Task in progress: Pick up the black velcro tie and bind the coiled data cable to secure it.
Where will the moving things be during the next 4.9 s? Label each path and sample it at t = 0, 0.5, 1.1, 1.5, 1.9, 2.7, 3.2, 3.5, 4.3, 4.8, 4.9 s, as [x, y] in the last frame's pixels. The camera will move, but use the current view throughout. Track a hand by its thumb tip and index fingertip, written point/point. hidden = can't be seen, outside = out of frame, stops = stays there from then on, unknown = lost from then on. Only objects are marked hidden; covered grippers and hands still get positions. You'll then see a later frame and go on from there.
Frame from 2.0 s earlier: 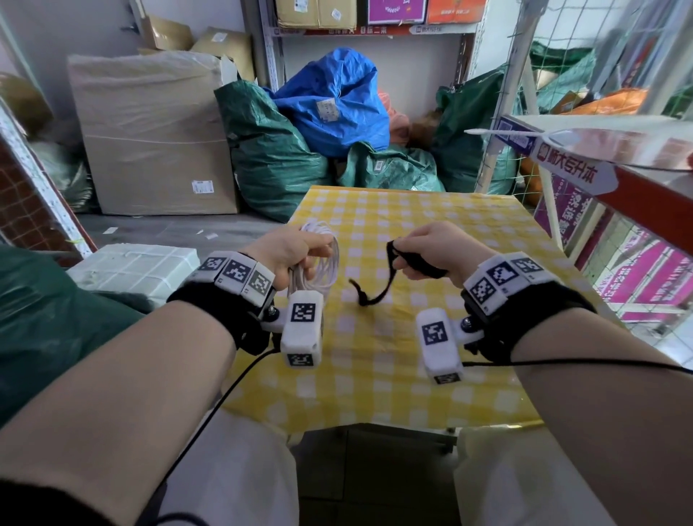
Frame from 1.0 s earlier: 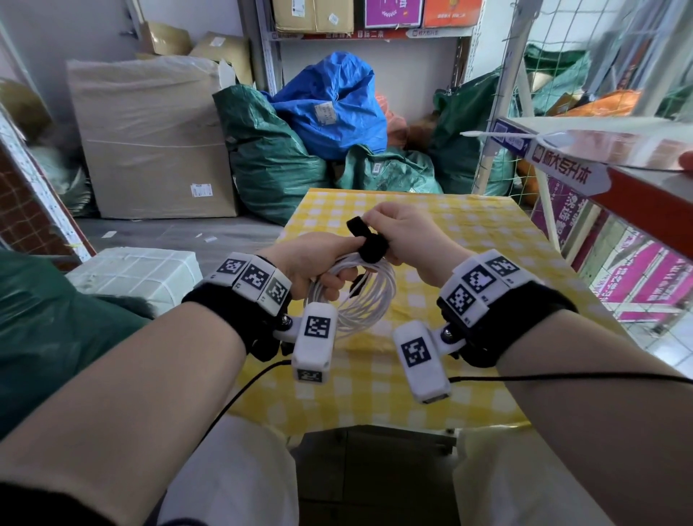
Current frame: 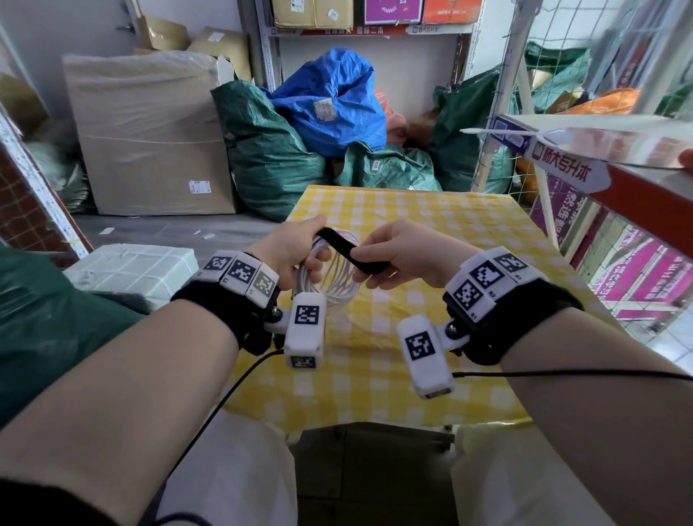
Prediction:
coiled white data cable: [330, 269] [347, 282] [347, 291] [353, 294] [349, 285] [354, 291] [356, 284] [352, 279] [356, 282] [347, 292] [348, 293]
black velcro tie: [349, 249] [341, 249] [347, 257] [358, 261] [372, 249] [360, 251] [355, 250] [347, 247] [352, 248] [349, 249] [351, 256]
left hand: [327, 215]/[332, 241] [349, 221]/[348, 257] [354, 228]/[361, 250] [359, 223]/[362, 256] [348, 229]/[351, 250] [357, 228]/[357, 249] [357, 229]/[367, 238] [352, 225]/[357, 237] [358, 228]/[367, 238] [356, 240]/[360, 252] [361, 242]/[367, 250]
right hand: [350, 253]/[355, 263] [339, 262]/[357, 241] [342, 256]/[332, 259] [350, 253]/[343, 258] [367, 231]/[365, 226] [356, 243]/[364, 233] [350, 225]/[355, 234] [357, 253]/[352, 232] [359, 274]/[354, 262] [364, 250]/[353, 226] [370, 242]/[357, 213]

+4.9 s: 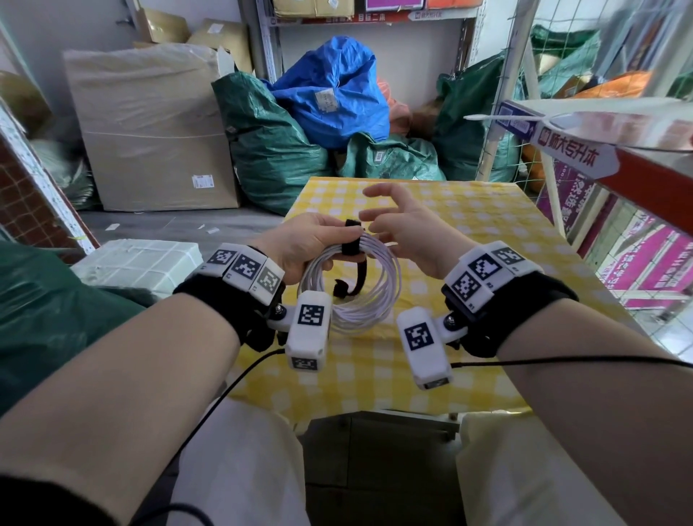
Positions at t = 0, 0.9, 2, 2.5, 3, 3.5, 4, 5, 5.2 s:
coiled white data cable: [350, 283] [358, 281] [352, 286] [348, 310] [356, 292] [346, 278] [347, 280] [352, 290] [358, 290]
black velcro tie: [353, 245] [365, 241] [350, 256] [378, 239] [364, 250] [345, 248] [345, 251] [369, 249] [371, 250]
left hand: [363, 231]/[368, 239] [365, 231]/[359, 230] [354, 235]/[353, 243] [365, 252]/[362, 262] [365, 268]/[377, 254] [348, 252]/[355, 243] [343, 243]/[348, 242] [363, 257]/[367, 256] [366, 253]/[359, 238]
right hand: [372, 231]/[358, 202] [372, 240]/[372, 244] [347, 246]/[356, 234] [391, 208]/[392, 226] [374, 283]/[382, 290] [365, 264]/[352, 231] [351, 241]/[344, 227] [365, 227]/[373, 238] [368, 234]/[375, 238]

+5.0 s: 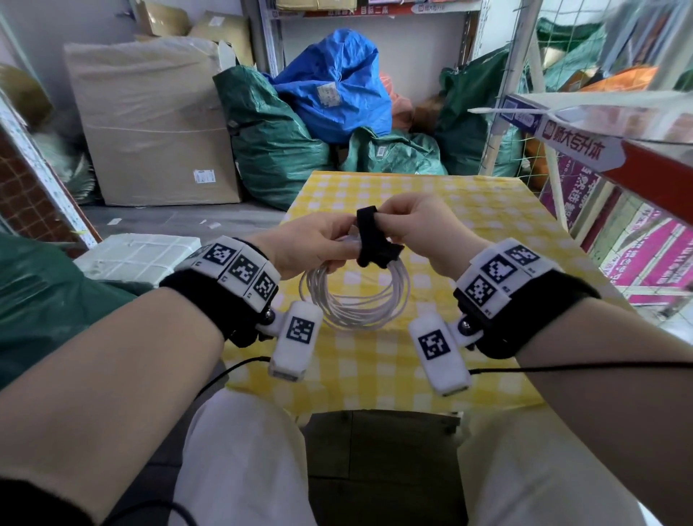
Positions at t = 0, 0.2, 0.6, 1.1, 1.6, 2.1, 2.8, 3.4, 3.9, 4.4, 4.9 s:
coiled white data cable: [356, 282] [362, 281] [363, 284] [361, 284] [357, 276] [357, 277] [332, 258] [332, 260] [363, 283] [378, 281] [379, 269]
black velcro tie: [374, 241] [375, 241] [384, 250] [381, 248] [352, 244] [356, 240] [334, 235] [341, 239] [379, 243] [397, 237] [378, 223]
left hand: [367, 249]/[371, 248] [370, 244]/[363, 230] [375, 251]/[366, 229] [371, 242]/[365, 250] [356, 228]/[357, 243] [356, 229]/[356, 239] [328, 234]/[331, 225] [325, 236]/[339, 231] [365, 238]/[373, 250] [390, 239]/[394, 218] [374, 221]/[375, 222]
right hand: [369, 219]/[377, 230] [372, 226]/[379, 230] [366, 228]/[365, 243] [372, 225]/[382, 240] [356, 261]/[358, 257] [335, 254]/[339, 243] [351, 256]/[353, 253] [356, 254]/[356, 251] [382, 202]/[393, 220] [389, 225]/[391, 235] [378, 226]/[379, 241]

